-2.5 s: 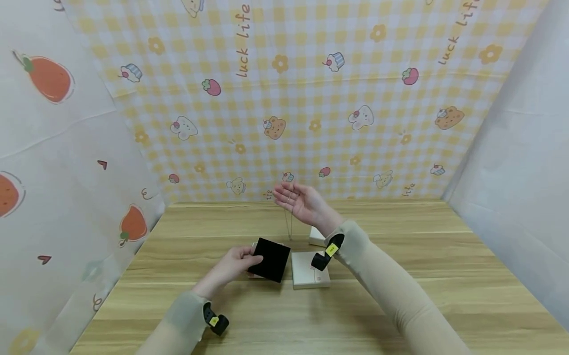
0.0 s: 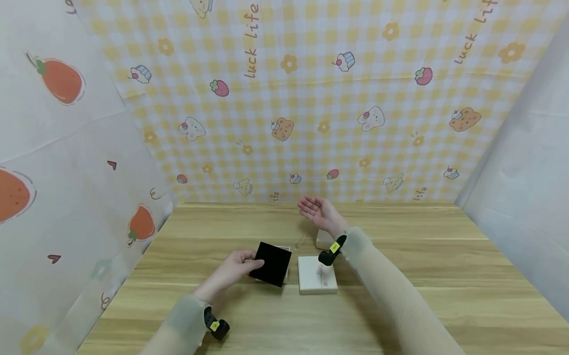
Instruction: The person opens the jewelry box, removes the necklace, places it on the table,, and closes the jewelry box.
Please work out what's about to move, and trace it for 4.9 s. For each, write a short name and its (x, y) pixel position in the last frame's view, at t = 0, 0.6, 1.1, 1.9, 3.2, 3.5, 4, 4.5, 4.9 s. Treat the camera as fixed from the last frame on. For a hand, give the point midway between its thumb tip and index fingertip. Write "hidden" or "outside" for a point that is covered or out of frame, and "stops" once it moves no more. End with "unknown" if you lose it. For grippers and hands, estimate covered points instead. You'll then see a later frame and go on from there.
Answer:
thin chain necklace: (303, 236) (306, 234) (306, 233) (310, 234) (311, 232) (311, 233) (311, 235) (318, 242) (318, 242)
right hand: (307, 198) (310, 197) (315, 198) (321, 197) (322, 202) (315, 204) (312, 208) (316, 209) (319, 207)

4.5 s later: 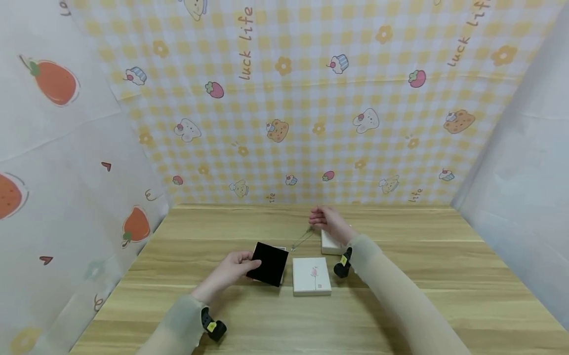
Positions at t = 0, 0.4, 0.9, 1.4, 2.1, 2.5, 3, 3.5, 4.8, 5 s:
black foam insert: (268, 264) (267, 256) (269, 236) (271, 235) (273, 240) (273, 242) (273, 246) (271, 248) (268, 256) (267, 255)
left hand: (253, 268) (254, 258) (258, 239) (261, 236) (255, 227) (262, 237) (271, 247) (269, 247) (265, 254) (264, 253)
right hand: (311, 210) (315, 208) (294, 222) (281, 237) (279, 243) (278, 246) (279, 248) (282, 244) (275, 254) (272, 256)

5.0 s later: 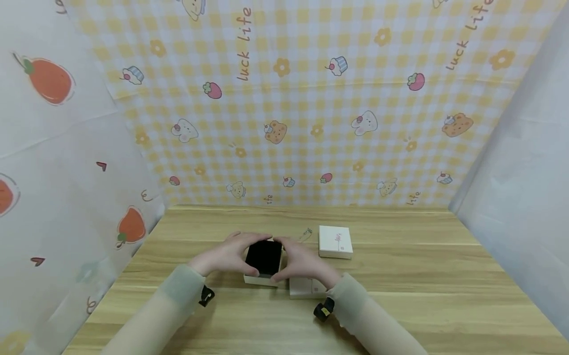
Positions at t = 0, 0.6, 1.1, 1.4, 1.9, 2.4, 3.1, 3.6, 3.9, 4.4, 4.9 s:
left hand: (261, 255) (246, 259) (251, 264) (253, 266) stops

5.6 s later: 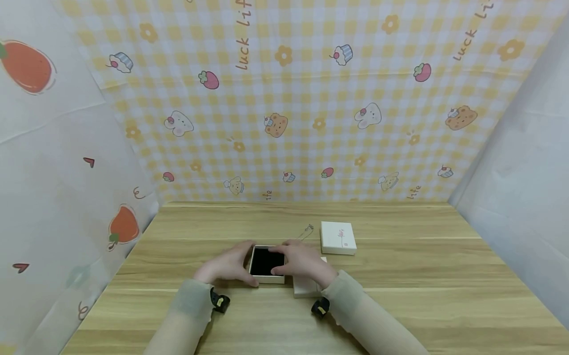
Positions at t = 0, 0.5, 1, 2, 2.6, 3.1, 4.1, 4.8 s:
white jewelry box base: (267, 268) (267, 268) (267, 268) (267, 269) (266, 269) (264, 275) (266, 280) (267, 281)
white jewelry box lid with pink print: (306, 283) (306, 283) (306, 283) (307, 279) (300, 259) (271, 255) (262, 259) (261, 261)
right hand: (266, 262) (267, 264) (267, 263) (301, 280) (293, 261) (263, 256) (255, 259) (255, 262)

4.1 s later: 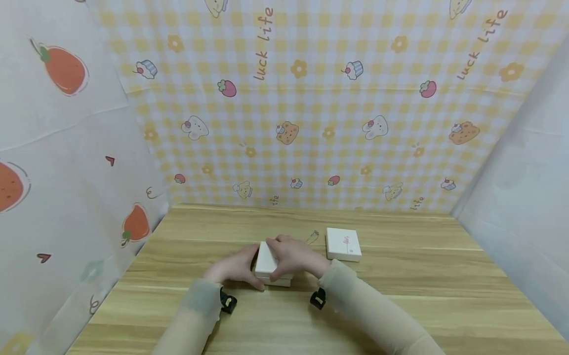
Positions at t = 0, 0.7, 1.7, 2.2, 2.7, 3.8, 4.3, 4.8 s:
white jewelry box lid with pink print: (271, 259) (271, 261) (272, 266) (271, 264) (266, 248) (265, 235) stops
white jewelry box lid with pink print: (343, 243) (343, 243) (343, 243) (343, 243) (343, 243) (343, 243) (343, 243) (333, 257)
left hand: (263, 269) (262, 269) (260, 269) (263, 263) (253, 248) (252, 231) (290, 238) (306, 257)
right hand: (264, 260) (264, 263) (265, 270) (266, 260) (307, 241) (344, 243) (344, 245) (334, 259)

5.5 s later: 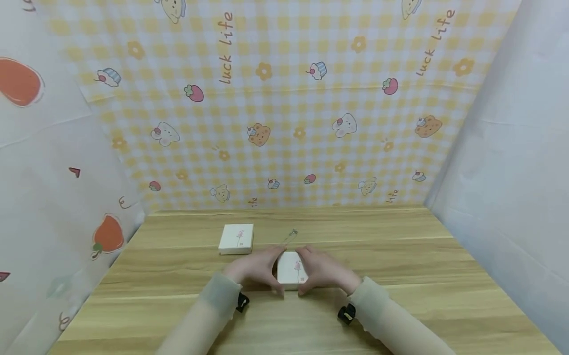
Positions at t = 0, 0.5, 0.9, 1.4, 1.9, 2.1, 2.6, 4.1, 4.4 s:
white jewelry box lid with pink print: (293, 269) (290, 268) (291, 256) (290, 248) (289, 245) (289, 244) (289, 244) (291, 241) (300, 235)
left hand: (283, 271) (282, 272) (280, 260) (279, 250) (281, 248) (281, 250) (281, 251) (282, 257) (281, 257)
right hand: (293, 273) (291, 273) (291, 259) (287, 251) (287, 247) (287, 247) (287, 247) (289, 244) (296, 237)

